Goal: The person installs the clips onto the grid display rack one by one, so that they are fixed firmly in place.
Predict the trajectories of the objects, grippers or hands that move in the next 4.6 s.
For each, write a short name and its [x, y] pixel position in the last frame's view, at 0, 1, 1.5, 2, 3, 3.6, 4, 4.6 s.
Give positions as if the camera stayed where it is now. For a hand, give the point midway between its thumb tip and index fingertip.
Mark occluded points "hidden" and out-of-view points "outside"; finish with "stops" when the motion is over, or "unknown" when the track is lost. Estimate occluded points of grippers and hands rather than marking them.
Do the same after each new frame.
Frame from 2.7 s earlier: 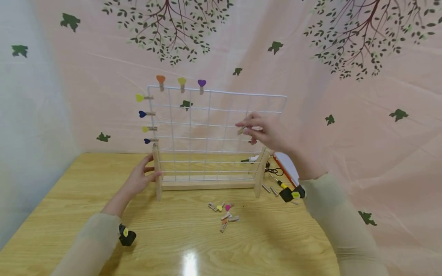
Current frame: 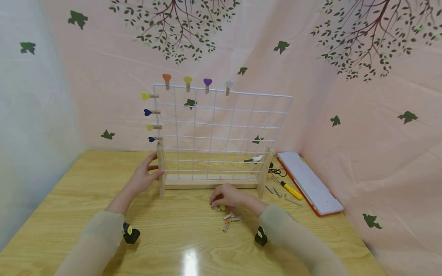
pale blue heart clip: [215, 207] [243, 115] [252, 87] [248, 91] stops
yellow heart clip: [223, 208] [223, 208] [223, 208] [223, 208] [223, 208] [222, 208] [224, 185] [267, 104]
right hand: [212, 204] [243, 110] [252, 80] [249, 84] [222, 199] [221, 209] [222, 187] [268, 102]

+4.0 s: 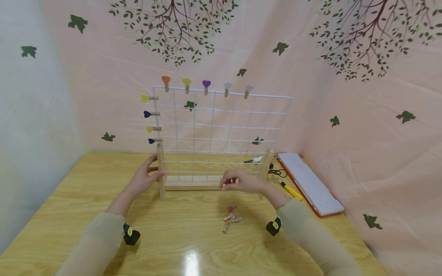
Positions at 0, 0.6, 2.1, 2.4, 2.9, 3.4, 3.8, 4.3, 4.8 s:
yellow heart clip: [224, 186] [265, 105] [268, 93] stops
pink heart clip: [232, 209] [232, 209] [232, 209] [232, 209] [232, 209] [231, 208] [241, 186] [284, 116] [291, 88]
right hand: [222, 188] [266, 103] [260, 118] [238, 170] [229, 206] [230, 209] [239, 187] [283, 117] [293, 81]

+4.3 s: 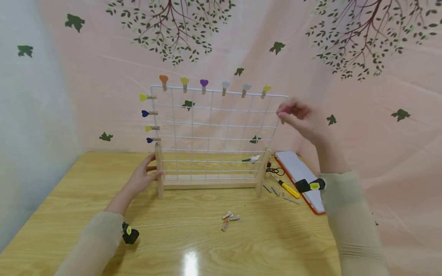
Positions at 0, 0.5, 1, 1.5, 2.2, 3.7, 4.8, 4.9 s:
pink heart clip: [281, 115] [288, 87] [282, 92] stops
pale blue heart clip: [227, 215] [227, 215] [227, 215] [227, 215] [227, 215] [257, 159] [287, 109] [287, 109]
right hand: [280, 116] [290, 80] [283, 87] [287, 88] [229, 193] [259, 156] [293, 108] [293, 108]

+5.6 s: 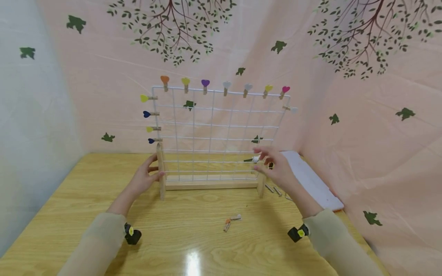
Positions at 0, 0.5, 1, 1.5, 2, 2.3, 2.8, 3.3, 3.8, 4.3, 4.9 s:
pale blue heart clip: [236, 218] [236, 218] [237, 219] [253, 178] [288, 134] [291, 125] [283, 123] stops
right hand: [253, 158] [237, 211] [238, 218] [250, 182] [291, 133] [296, 126] [288, 123] [283, 128] [235, 195] [227, 223] [233, 222]

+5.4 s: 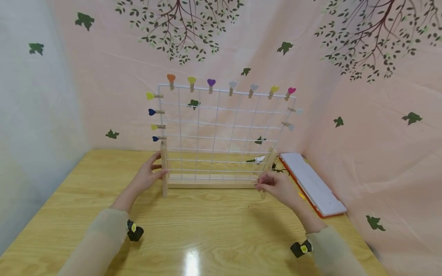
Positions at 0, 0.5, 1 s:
orange heart clip: [258, 184] [285, 157] [286, 143]
right hand: [258, 185] [287, 157] [288, 144]

